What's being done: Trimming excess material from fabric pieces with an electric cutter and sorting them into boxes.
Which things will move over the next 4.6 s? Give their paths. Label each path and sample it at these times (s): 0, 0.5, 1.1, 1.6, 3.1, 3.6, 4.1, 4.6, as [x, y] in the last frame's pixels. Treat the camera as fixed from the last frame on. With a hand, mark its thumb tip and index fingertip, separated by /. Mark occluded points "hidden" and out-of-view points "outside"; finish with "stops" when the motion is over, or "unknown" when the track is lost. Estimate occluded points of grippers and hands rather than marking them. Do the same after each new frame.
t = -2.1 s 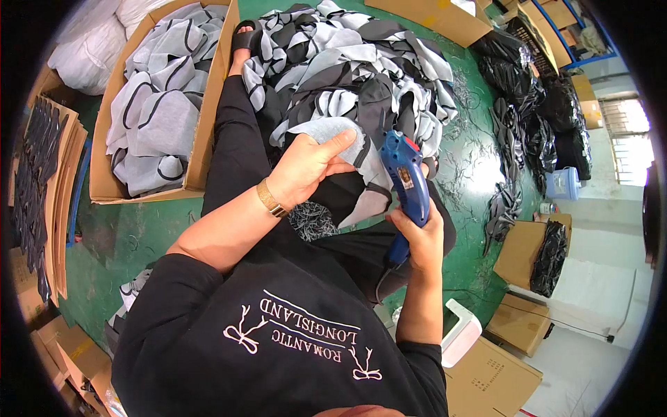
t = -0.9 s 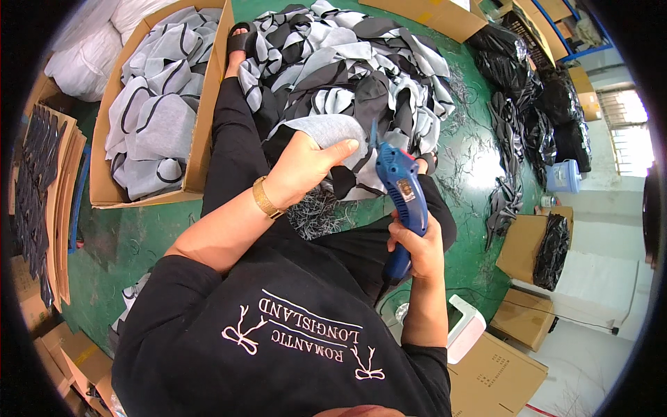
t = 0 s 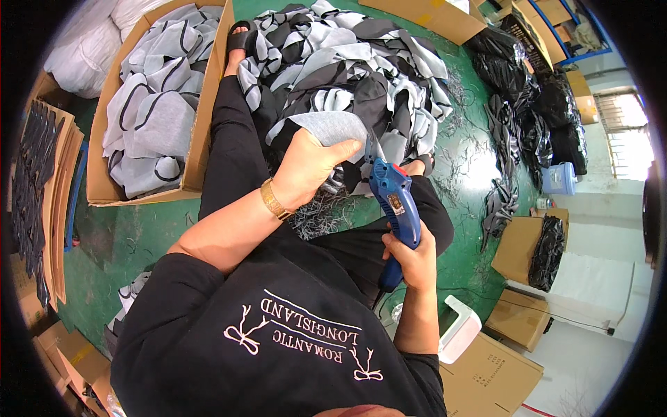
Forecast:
blue electric cutter: [397, 206] [406, 205] [397, 161] [362, 145] [391, 162] [367, 208] [385, 161] [357, 146]
grey fabric piece with black trim: [333, 133] [334, 143] [333, 162] [320, 172] [314, 141] [305, 133] [317, 139] [315, 171]
left hand: [356, 144]/[359, 132] [351, 162]/[355, 147] [334, 158]/[346, 145] [324, 160]/[334, 151] [316, 129]/[320, 120] [312, 147]/[317, 125] [325, 167]/[330, 143] [311, 148]/[315, 143]
right hand: [385, 239]/[391, 225] [395, 236]/[401, 220] [374, 199]/[385, 182] [339, 187]/[356, 172] [382, 195]/[379, 179] [367, 241]/[361, 231] [371, 193]/[372, 181] [350, 182]/[355, 166]

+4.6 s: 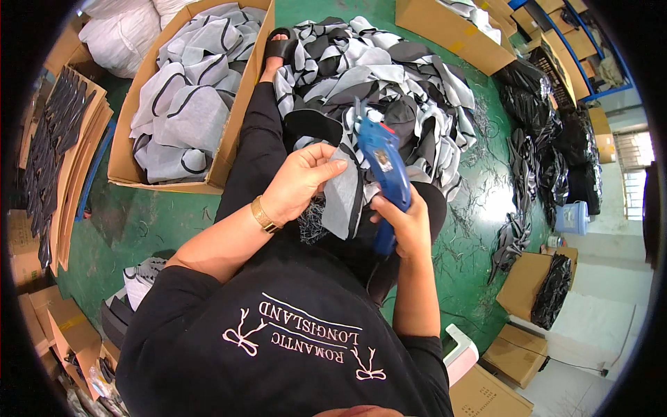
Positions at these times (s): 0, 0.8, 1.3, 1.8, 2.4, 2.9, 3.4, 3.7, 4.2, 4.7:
blue electric cutter: [386, 167] [393, 215] [412, 178] [452, 166] [469, 174] [426, 148] hidden hidden hidden [391, 167]
grey fabric piece with black trim: [343, 186] [332, 192] [330, 180] [166, 114] [169, 109] [184, 113] [231, 127] [264, 91] [269, 158] [257, 163]
grey fabric piece with black trim: hidden hidden hidden hidden hidden hidden hidden hidden [172, 133] [201, 123]
left hand: [342, 163]/[346, 159] [336, 168]/[341, 161] [318, 164]/[325, 156] [150, 137]/[153, 133] [131, 140]/[136, 136] [140, 130]/[151, 120] [314, 127]/[304, 104] [269, 131]/[233, 112] [246, 188]/[251, 179] [188, 119]/[182, 124]
right hand: [375, 201]/[381, 186] [390, 247]/[390, 229] [399, 212]/[398, 200] [441, 196]/[440, 182] [455, 189]/[459, 185] [415, 165]/[426, 159] [268, 96]/[227, 54] [319, 65]/[298, 53] [323, 208]/[298, 200] [255, 216]/[239, 183]

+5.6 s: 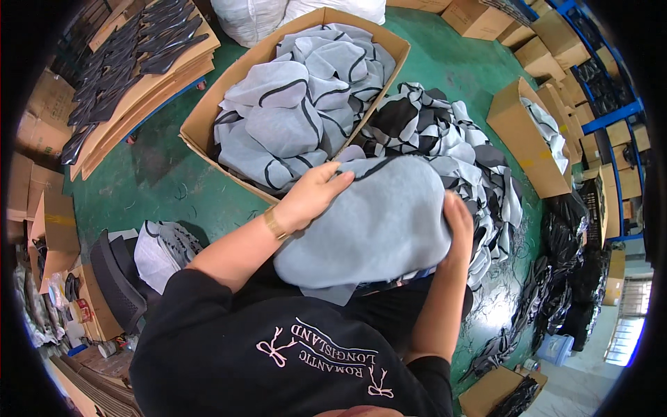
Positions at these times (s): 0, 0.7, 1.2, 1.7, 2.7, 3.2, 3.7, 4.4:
grey fabric piece with black trim: [370, 224] [347, 213] [355, 207] hidden hidden hidden hidden hidden
grey fabric piece with black trim: [269, 85] [269, 85] [286, 44] [375, 238] [367, 197] [350, 210] [349, 223] [358, 221]
left hand: [350, 176]/[354, 180] [295, 131]/[290, 111] [280, 57]/[282, 33] [382, 92]/[396, 125] [378, 130]/[376, 138] [359, 133]/[342, 146] [330, 163]/[337, 170] [325, 126]/[325, 112]
right hand: [446, 199]/[434, 192] [359, 210]/[379, 173] [379, 203]/[388, 173] [457, 244]/[415, 197] [426, 182]/[417, 177] [386, 247]/[370, 256] [373, 248]/[372, 247] [320, 266]/[327, 230]

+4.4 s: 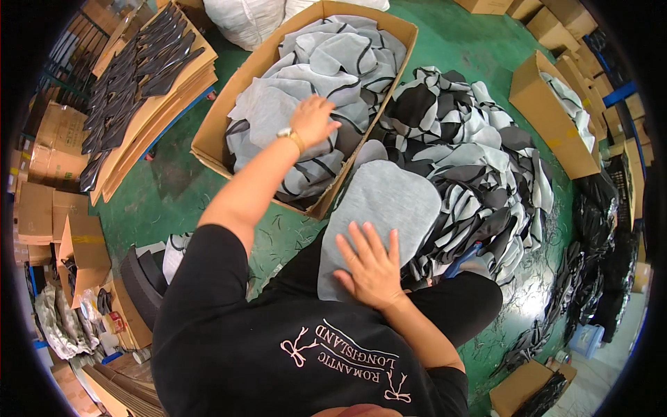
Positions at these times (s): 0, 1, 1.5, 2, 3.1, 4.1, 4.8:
grey fabric piece with black trim: hidden [368, 278] [385, 217] [371, 224] hidden hidden hidden
grey fabric piece with black trim: hidden hidden [296, 165] [305, 173] [389, 206] [372, 221] [372, 221]
left hand: [339, 126]/[336, 110] [339, 187]/[362, 179] [358, 157]/[358, 158] [297, 187]/[302, 175] [374, 127]/[376, 138] [268, 127]/[273, 121] [280, 144]/[284, 135]
right hand: [341, 272]/[346, 236] [447, 315]/[408, 259] [445, 182]/[434, 180] [395, 217]/[415, 183] [456, 172]/[446, 166] [373, 229]/[383, 196] [376, 235]/[391, 197]

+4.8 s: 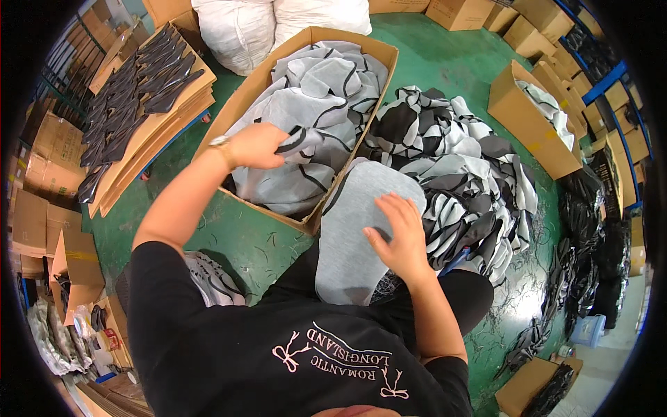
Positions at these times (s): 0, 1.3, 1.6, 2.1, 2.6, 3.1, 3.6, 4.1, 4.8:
grey fabric piece with black trim: [292, 143] [376, 231] [366, 230] [366, 230] [366, 230] hidden hidden hidden hidden
grey fabric piece with black trim: hidden [296, 145] [296, 145] [274, 141] [359, 249] [375, 230] [370, 223] [370, 223] hidden
grey fabric piece with black trim: hidden hidden hidden hidden hidden [293, 178] [294, 179] [308, 207] [380, 211]
left hand: [275, 160]/[278, 152] [341, 190]/[343, 189] [309, 154]/[314, 147] [250, 154]/[271, 132] [328, 186]/[349, 179] [348, 187]/[353, 186] [323, 189]/[323, 175] [300, 169]/[291, 174] [352, 149]/[352, 153]
right hand: [367, 236]/[378, 200] [428, 211]/[424, 202] [387, 206]/[395, 183] [373, 211]/[384, 176] [435, 251]/[415, 217] [423, 208]/[416, 204] [388, 215]/[399, 193] [417, 215]/[389, 171] [442, 152]/[424, 162]

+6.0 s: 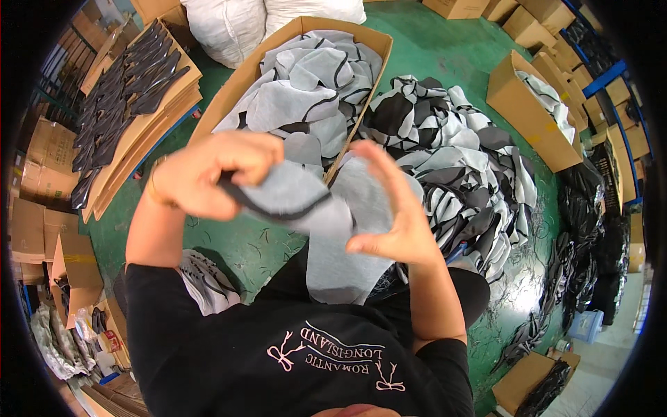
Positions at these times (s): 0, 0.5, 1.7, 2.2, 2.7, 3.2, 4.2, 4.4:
grey fabric piece with black trim: [292, 196] [347, 302] [354, 227] [354, 227] [354, 227] hidden hidden hidden
grey fabric piece with black trim: hidden [282, 174] [273, 171] [284, 168] [322, 225] [371, 229] [363, 221] [363, 221]
grey fabric piece with black trim: hidden hidden [281, 104] [281, 104] [281, 104] [281, 104] [270, 99] [270, 85]
left hand: [243, 199]/[233, 171] [287, 279]/[312, 267] [317, 184]/[318, 169] [274, 161]/[271, 151] [266, 187]/[278, 160] [327, 174]/[342, 177] [295, 104]/[302, 94] [281, 85]/[290, 74]
right hand: [353, 225]/[374, 158] [448, 330]/[368, 296] [370, 223]/[384, 191] [369, 227]/[382, 190] [351, 285]/[363, 241] [442, 225]/[440, 207] [366, 235]/[375, 207] [370, 229]/[378, 203]

